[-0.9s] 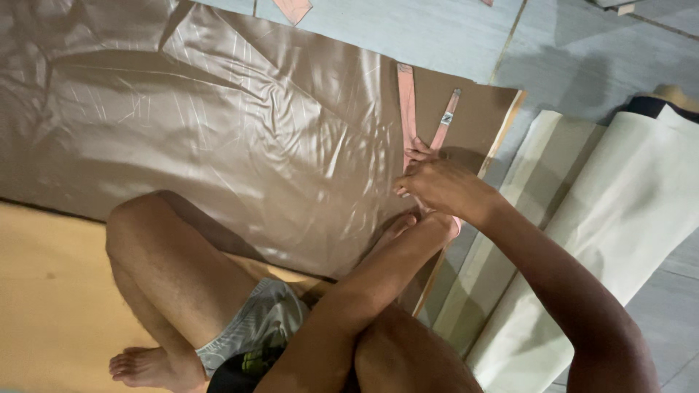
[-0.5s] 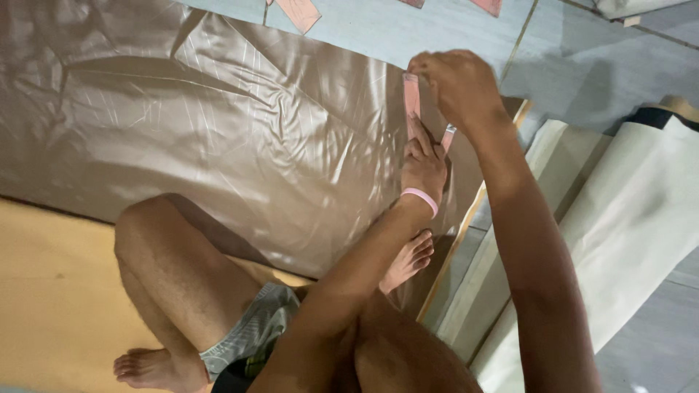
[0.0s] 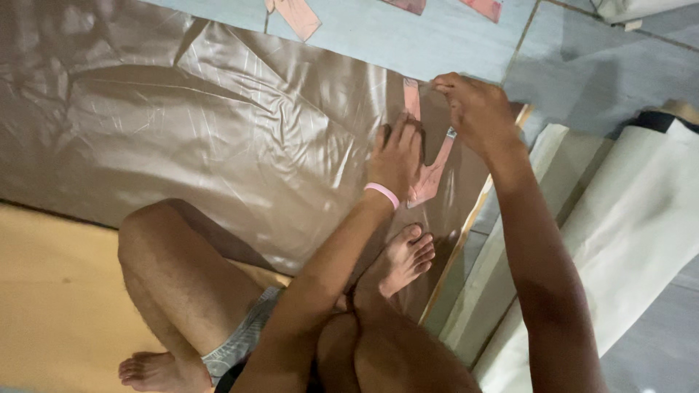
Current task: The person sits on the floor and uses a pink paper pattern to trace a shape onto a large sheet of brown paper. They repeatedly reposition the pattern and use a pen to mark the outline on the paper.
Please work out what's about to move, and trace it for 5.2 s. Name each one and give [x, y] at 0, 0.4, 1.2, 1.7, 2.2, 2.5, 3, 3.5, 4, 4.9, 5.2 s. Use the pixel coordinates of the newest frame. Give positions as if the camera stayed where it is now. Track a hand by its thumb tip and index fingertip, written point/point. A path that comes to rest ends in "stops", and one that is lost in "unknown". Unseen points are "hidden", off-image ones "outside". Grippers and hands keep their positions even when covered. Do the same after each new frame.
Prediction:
pink V-shaped paper pattern: [428, 166] [428, 169] [431, 168] [431, 170] [429, 170] [427, 168] [300, 108] outside outside [6, 146] [6, 146]
thin pen: [433, 87] hidden hidden [416, 218] [463, 146] [465, 134] hidden hidden hidden hidden hidden
left hand: [415, 172]/[416, 126] [412, 173]/[420, 128] [426, 173]/[446, 126] [428, 172]/[446, 128] [416, 166]/[444, 125] [415, 172]/[442, 130] [321, 138]/[336, 128] outside [83, 173]/[46, 145] [55, 197]/[32, 169] [43, 189]/[9, 156]
right hand: [449, 95]/[438, 85] [465, 163]/[453, 159] [478, 143]/[473, 135] [439, 233]/[424, 221] [480, 169]/[473, 159] [487, 154]/[479, 147] [462, 172]/[467, 172] unknown

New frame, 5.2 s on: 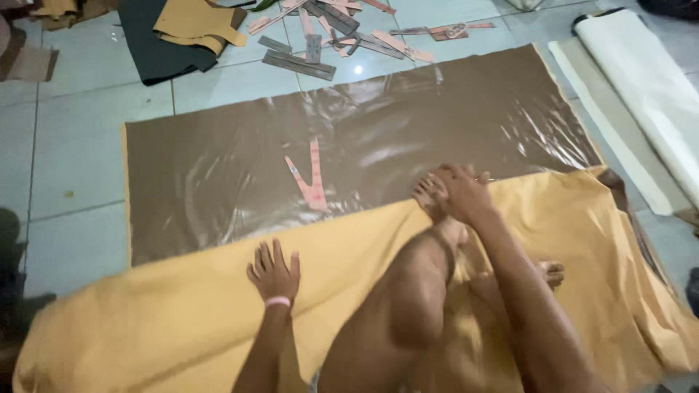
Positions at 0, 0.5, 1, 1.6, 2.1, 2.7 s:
large glossy brown sheet with yellow backing: [349, 207] [349, 207] [378, 214] [386, 224] [397, 252] [386, 266]
left hand: [298, 252]/[274, 235] [375, 237]/[369, 193] [359, 251]/[348, 224] [339, 266]/[338, 262] outside/[369, 392] outside
right hand: [433, 199]/[431, 178] [490, 244]/[487, 207] [503, 255]/[499, 206] [450, 225]/[446, 191] [515, 331]/[511, 328] [522, 390]/[522, 376]

